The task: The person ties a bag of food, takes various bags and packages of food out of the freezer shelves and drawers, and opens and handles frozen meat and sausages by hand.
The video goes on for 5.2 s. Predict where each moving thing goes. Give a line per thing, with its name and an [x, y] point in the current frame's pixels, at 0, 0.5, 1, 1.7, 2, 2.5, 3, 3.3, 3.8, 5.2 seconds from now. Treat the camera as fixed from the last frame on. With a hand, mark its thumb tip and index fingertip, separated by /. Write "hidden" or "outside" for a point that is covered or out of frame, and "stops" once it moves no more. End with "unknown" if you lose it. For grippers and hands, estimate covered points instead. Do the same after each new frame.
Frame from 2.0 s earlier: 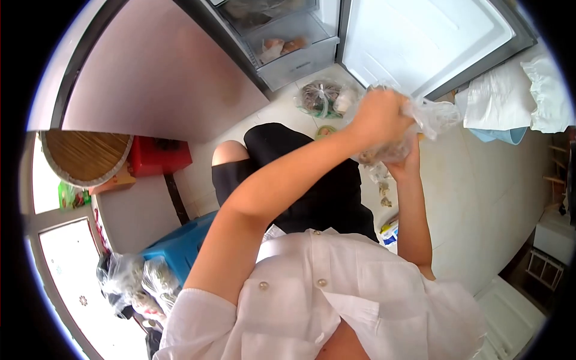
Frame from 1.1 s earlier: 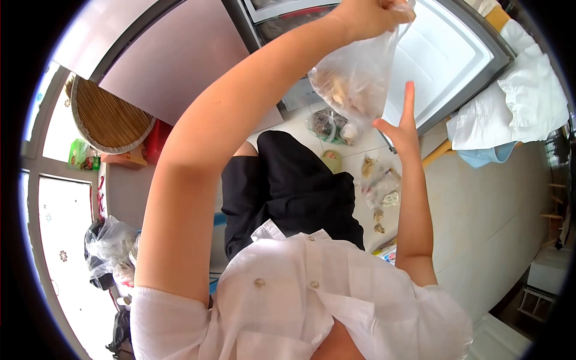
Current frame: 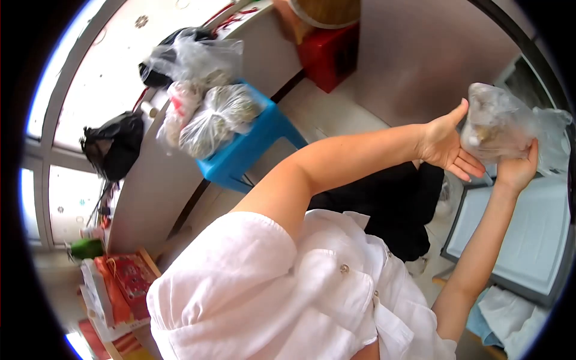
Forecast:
clear bag of beige frozen food: [498, 124] [358, 65] [308, 57] [228, 79] [161, 99] [207, 97] [211, 99] [213, 99] [216, 93] [227, 96]
left hand: [464, 101]/[480, 153] [328, 78]/[321, 51] [309, 73]/[270, 62] [205, 93]/[213, 86] [167, 110]/[132, 100] [200, 116]/[199, 88] [222, 119]/[195, 88] [219, 119]/[192, 92] [227, 113]/[196, 86] [491, 171]/[499, 159]
right hand: [534, 143]/[527, 125] [405, 50]/[398, 46] [326, 47]/[325, 36] [250, 132]/[236, 124] [294, 136]/[283, 130] [312, 137]/[304, 132] [345, 124]/[339, 121] [354, 117]/[350, 114] [351, 118]/[347, 113] [424, 273]/[430, 269]

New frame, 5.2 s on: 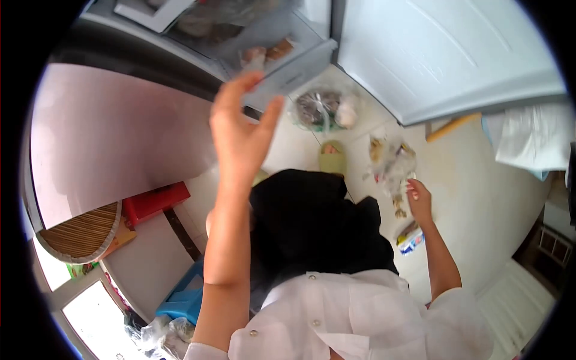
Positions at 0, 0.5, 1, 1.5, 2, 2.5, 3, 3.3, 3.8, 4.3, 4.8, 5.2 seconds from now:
clear bag of pink frozen meat: [254, 58] [254, 58] [248, 64] [256, 51] [293, 64] [295, 81] [304, 74] [316, 87] [307, 80] [329, 88] [344, 92] [365, 109]
left hand: [280, 103]/[259, 77] [271, 98]/[266, 88] [233, 106]/[230, 95] [245, 94]/[238, 80] [248, 76]/[271, 69] [261, 78]/[286, 71] [270, 72]/[302, 72] [285, 80]/[314, 80] [273, 80]/[312, 78] [299, 89]/[310, 91] [300, 95]/[293, 97] [257, 70]/[299, 85]
right hand: [411, 192]/[409, 181] [262, 60]/[253, 52] [255, 63]/[248, 57] [263, 50]/[273, 46] [322, 58]/[286, 71] [329, 64]/[329, 61] outside outside outside [325, 94]/[332, 75] [373, 98]/[359, 83] [385, 106]/[366, 89]

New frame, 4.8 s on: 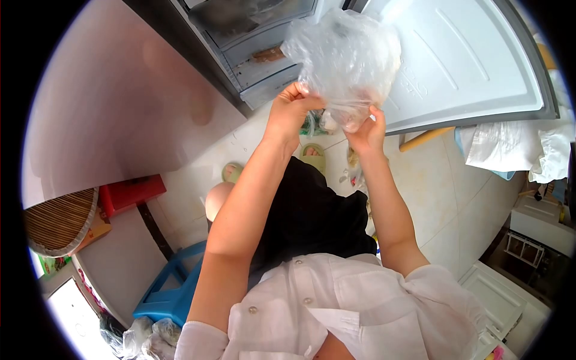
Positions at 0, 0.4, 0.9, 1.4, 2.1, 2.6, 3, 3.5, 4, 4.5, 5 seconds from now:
clear bag of pink frozen meat: [353, 97] [360, 114] [368, 118] [367, 113] [364, 119] [369, 129] [357, 119] [335, 103] [330, 95] [338, 91] [339, 79]
left hand: [323, 93]/[317, 95] [289, 65]/[316, 85] [356, 121]/[341, 101] [329, 101]/[337, 98] [343, 130]/[348, 88] [327, 98]/[322, 94] [342, 110]/[343, 99] [357, 107]/[354, 89] [338, 117]/[344, 93] [341, 132]/[353, 96] [311, 91]/[348, 71]
right hand: [373, 106]/[359, 92] [378, 113]/[364, 97] [374, 109]/[357, 96] [375, 110]/[363, 99] [397, 105]/[377, 93] [393, 104]/[366, 93] [387, 99]/[358, 89] [376, 95]/[388, 76] [406, 104]/[399, 96] [423, 118]/[418, 104] [360, 118]/[368, 94]

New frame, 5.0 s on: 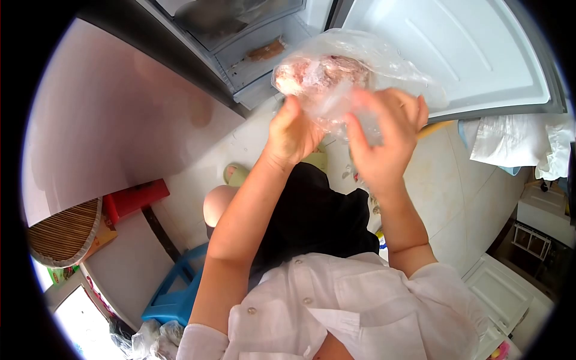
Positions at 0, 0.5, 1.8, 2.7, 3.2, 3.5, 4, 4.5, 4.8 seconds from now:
clear bag of pink frozen meat: [324, 79] [319, 82] [333, 160] [358, 118] [346, 164] [341, 199] [352, 115] [337, 105] [345, 109]
left hand: [291, 96]/[336, 69] [265, 70]/[324, 66] [232, 153]/[303, 120] [315, 106]/[347, 96] [275, 172]/[332, 140] unknown
right hand: [349, 119]/[356, 94] [317, 194]/[312, 176] [427, 160]/[451, 151] [487, 181]/[501, 116] [464, 167]/[503, 129] [460, 157]/[505, 123] [443, 152]/[479, 79] [377, 154]/[374, 147] [462, 89]/[450, 66]

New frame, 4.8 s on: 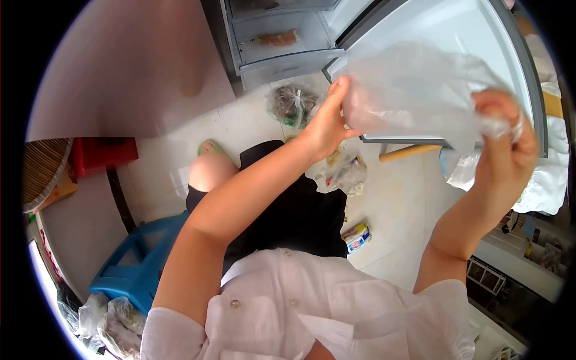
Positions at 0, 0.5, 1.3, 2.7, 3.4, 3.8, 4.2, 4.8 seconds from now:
clear bag of pink frozen meat: [373, 101] [369, 95] [342, 103] [352, 106] [353, 151] [356, 91] [333, 94] [329, 96]
left hand: [339, 74]/[359, 83] [360, 124]/[336, 72] [332, 69]/[334, 74] [338, 82]/[338, 81] [337, 88]/[345, 92] [318, 84]/[321, 77] [310, 95]/[317, 94] [330, 106]/[314, 102]
right hand: [485, 107]/[480, 90] [506, 56]/[496, 44] [418, 33]/[423, 2] [364, 118]/[357, 105] [356, 120]/[333, 116] [383, 117]/[367, 97] [329, 113]/[347, 107] [341, 105]/[333, 95]

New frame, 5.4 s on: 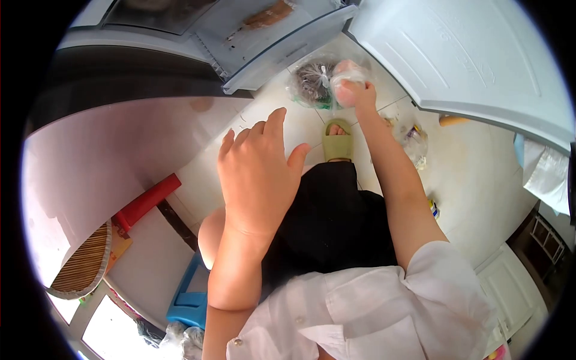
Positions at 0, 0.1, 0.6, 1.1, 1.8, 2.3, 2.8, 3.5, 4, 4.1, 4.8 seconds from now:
vacuum pack of sausages: [268, 15] [268, 15] [268, 15] [268, 15] [268, 15] [267, 15] [274, 18] [267, 15] outside [262, 20] outside
left hand: [298, 148]/[281, 118] [299, 147]/[280, 115] [301, 157]/[280, 119] [304, 155]/[280, 123] [295, 158]/[269, 126] [252, 145]/[237, 113] [249, 155]/[224, 117] [266, 166]/[239, 136] [179, 101]/[257, 77] [174, 98]/[236, 73] [220, 100]/[227, 53]
right hand: [344, 81]/[360, 81] [336, 80]/[351, 79] [342, 85]/[355, 73] [333, 97]/[353, 68] [333, 82]/[351, 57] [279, 13]/[279, 9] [283, 6]/[286, 6] outside outside [383, 23]/outside [460, 138]/[476, 28]

